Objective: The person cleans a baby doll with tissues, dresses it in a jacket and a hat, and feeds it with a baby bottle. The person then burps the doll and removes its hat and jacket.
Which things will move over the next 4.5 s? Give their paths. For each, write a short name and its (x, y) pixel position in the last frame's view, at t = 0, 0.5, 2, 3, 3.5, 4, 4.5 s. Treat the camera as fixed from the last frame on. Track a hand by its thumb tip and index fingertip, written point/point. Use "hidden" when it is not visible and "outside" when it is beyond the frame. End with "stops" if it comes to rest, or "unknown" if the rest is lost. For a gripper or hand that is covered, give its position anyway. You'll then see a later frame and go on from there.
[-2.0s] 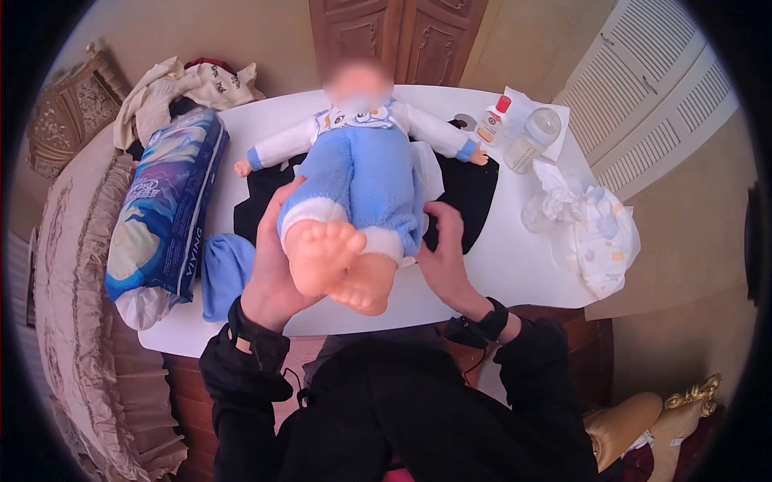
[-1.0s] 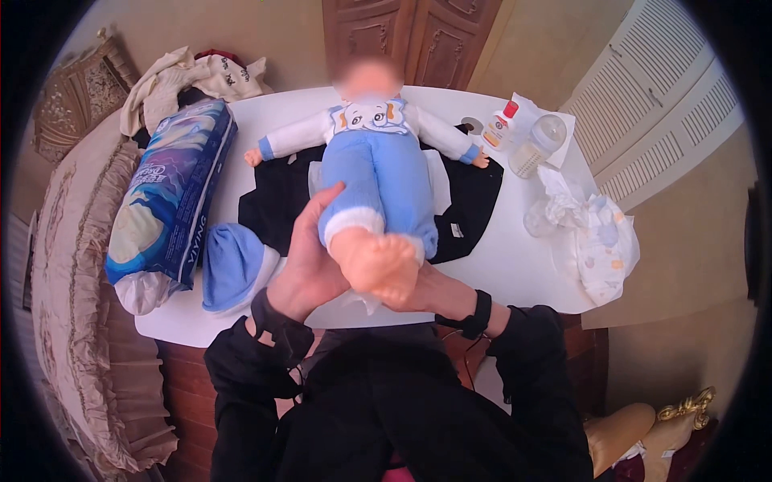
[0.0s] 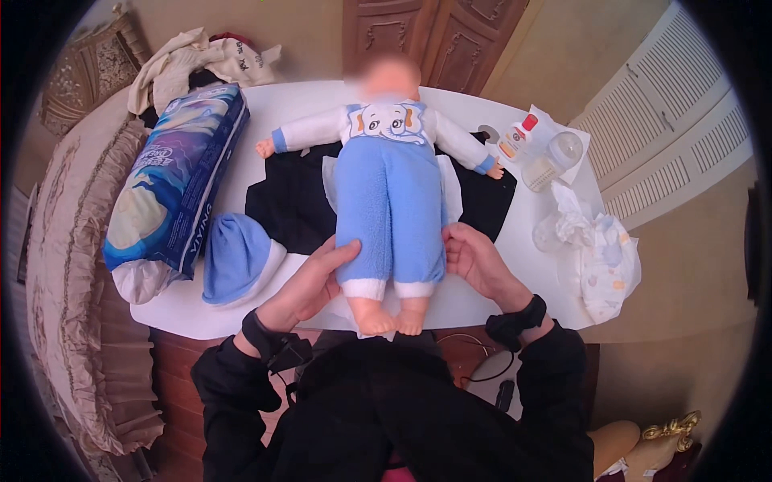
white disposable diaper: (449, 202) (339, 201) (351, 221) (340, 222) (392, 244) (392, 247) (397, 203)
left hand: (358, 239)/(369, 235) (375, 254)/(351, 259) (349, 173)/(352, 162) (328, 157)/(328, 137) (352, 309)/(377, 288) (352, 276)/(365, 256) (386, 169)/(378, 170)
right hand: (453, 232)/(433, 234) (441, 208)/(402, 216) (456, 214)/(406, 214) (444, 197)/(403, 204) (433, 235)/(418, 221) (441, 234)/(448, 197) (439, 238)/(447, 201)

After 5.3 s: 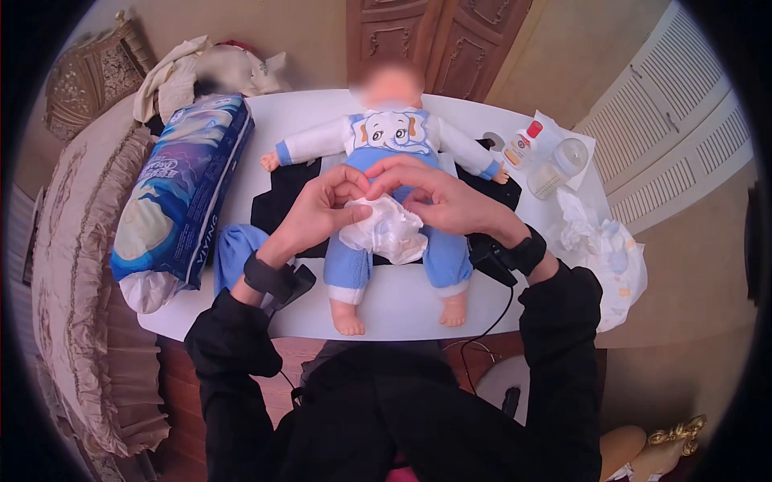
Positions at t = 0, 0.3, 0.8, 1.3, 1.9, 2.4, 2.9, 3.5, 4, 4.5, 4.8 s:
white disposable diaper: (386, 231) (388, 233) (389, 235) (400, 236) (409, 237) (413, 240) (424, 250) (433, 232) (433, 238) (446, 247) (445, 264)
left hand: (368, 212)/(370, 189) (364, 214)/(368, 203) (370, 205)/(374, 198) (381, 211)/(374, 205) (379, 228)/(374, 226) (388, 271)/(397, 253) (385, 269)/(408, 258) (380, 258)/(391, 240) (418, 212)/(402, 242) (454, 237)/(419, 257) (422, 273)/(417, 269)
right hand: (411, 205)/(372, 198) (406, 212)/(402, 205) (407, 213)/(392, 209) (422, 198)/(418, 198) (434, 177)/(432, 181) (432, 180)/(429, 186) (420, 239)/(417, 220) (471, 183)/(459, 167) (467, 207)/(450, 204) (446, 286)/(460, 234) (483, 263)/(490, 209)

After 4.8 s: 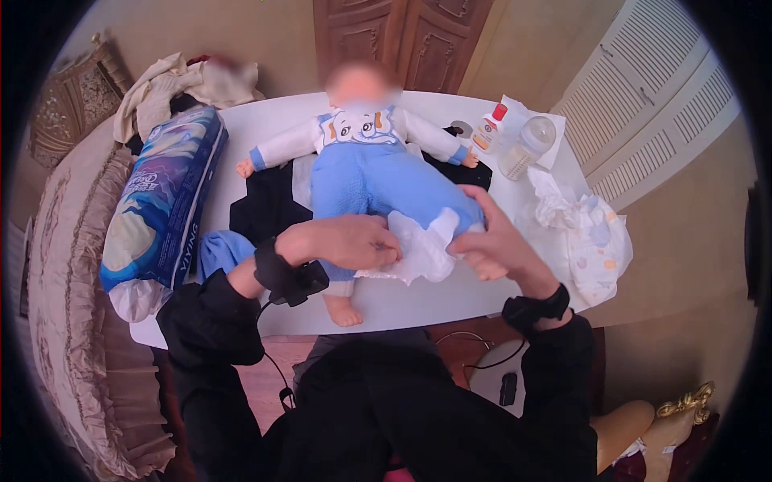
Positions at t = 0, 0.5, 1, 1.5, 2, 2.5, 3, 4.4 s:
baby doll in blue and white outfit: (365, 171) (369, 169) (374, 169) (370, 172) (369, 171) (375, 166) (370, 164) (345, 171)
white disposable diaper: (416, 248) (426, 259) (421, 262) (416, 267) (412, 236) (392, 178) (391, 182) (364, 220)
left hand: (392, 258)/(389, 255) (418, 243)/(431, 228) (418, 238)/(423, 226) (431, 266)/(434, 243) (402, 222)/(403, 214) (400, 136)/(387, 134) (385, 148)/(382, 141) (326, 224)/(334, 219)
right hand: (450, 241)/(455, 189) (463, 200)/(452, 169) (458, 208)/(448, 176) (466, 238)/(445, 195) (459, 249)/(438, 200) (444, 254)/(433, 206) (441, 261)/(444, 208) (359, 204)/(361, 199)

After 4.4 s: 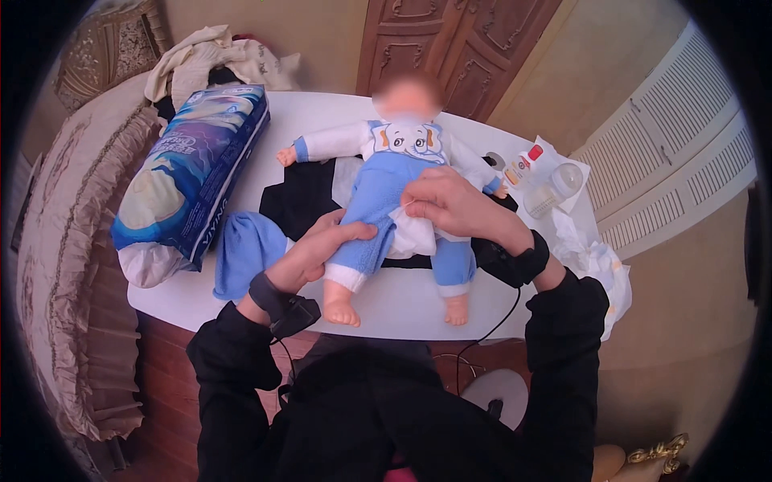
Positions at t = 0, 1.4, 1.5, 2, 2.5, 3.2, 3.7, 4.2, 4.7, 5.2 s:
white disposable diaper: (413, 231) (419, 234) (419, 234) (419, 237) (418, 237) (417, 223) (415, 202) (412, 202) (420, 192) (416, 185)
left hand: (374, 229)/(377, 224) (378, 238)/(368, 209) (379, 241)/(363, 191) (398, 244)/(397, 232) (388, 236)/(386, 229) (391, 256)/(359, 203) (369, 229)/(361, 203) (377, 241)/(359, 206) (384, 164)/(378, 162) (370, 152)/(364, 144)
right hand: (411, 215)/(413, 211) (432, 229)/(424, 228) (433, 227)/(424, 227) (430, 227)/(423, 225) (427, 227)/(421, 224) (409, 192)/(408, 186) (385, 141)/(386, 138) (376, 149)/(388, 150) (460, 161)/(462, 170) (456, 152)/(446, 147)

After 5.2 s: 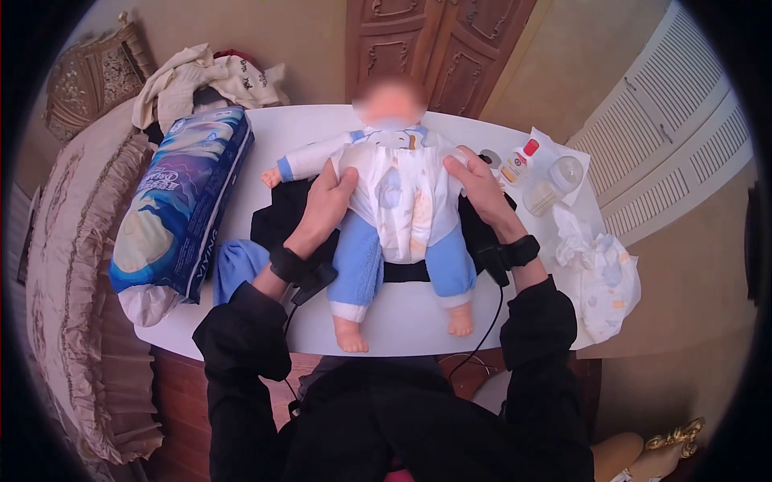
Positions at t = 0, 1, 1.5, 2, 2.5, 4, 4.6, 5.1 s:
left hand: (352, 169)/(348, 159) (351, 168)/(346, 173) (319, 187)/(310, 182) (333, 176)/(331, 182) (338, 151)/(350, 159) (339, 175)/(338, 179) (329, 175)/(331, 178) (356, 179)/(356, 179)
right hand: (444, 160)/(433, 154) (445, 150)/(449, 145) (373, 161)/(351, 139) (375, 166)/(345, 160) (363, 145)/(355, 136) (355, 147)/(356, 146) (354, 167)/(353, 162) (351, 149)/(354, 150)

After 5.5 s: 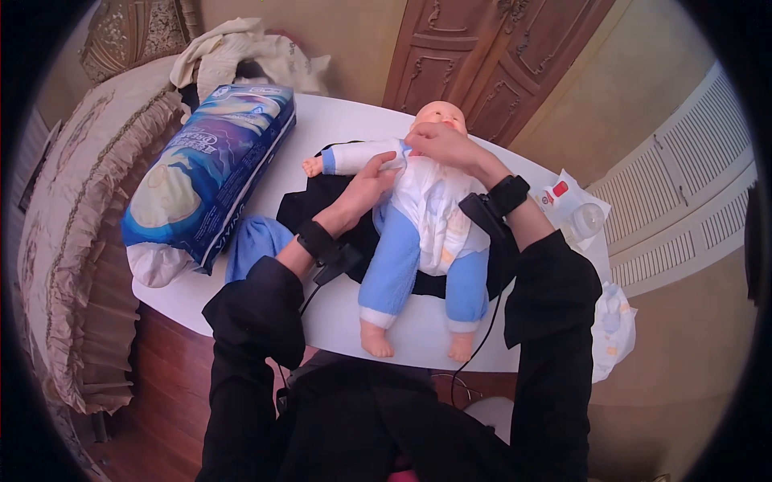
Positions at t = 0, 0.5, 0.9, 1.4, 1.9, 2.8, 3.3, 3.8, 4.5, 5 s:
white disposable diaper: (437, 217) (434, 222) (432, 222) (437, 217) (433, 222) (443, 209) (441, 207) (422, 209) (436, 215) (436, 212)
left hand: (394, 173)/(395, 156) (390, 181)/(389, 180) (390, 187)/(388, 188) (385, 179)/(386, 178) (416, 210)/(417, 199) (376, 178)/(378, 184) (379, 173)/(385, 179) (405, 206)/(394, 188) (396, 192)/(392, 190) (384, 191)/(388, 194)
right hand: (408, 140)/(407, 145) (405, 173)/(417, 163) (403, 170)/(406, 164) (412, 146)/(412, 146) (392, 163)/(393, 161) (431, 145)/(432, 146) (425, 145)/(427, 148) (377, 156)/(384, 155) (382, 163)/(389, 161) (389, 157)/(395, 157)

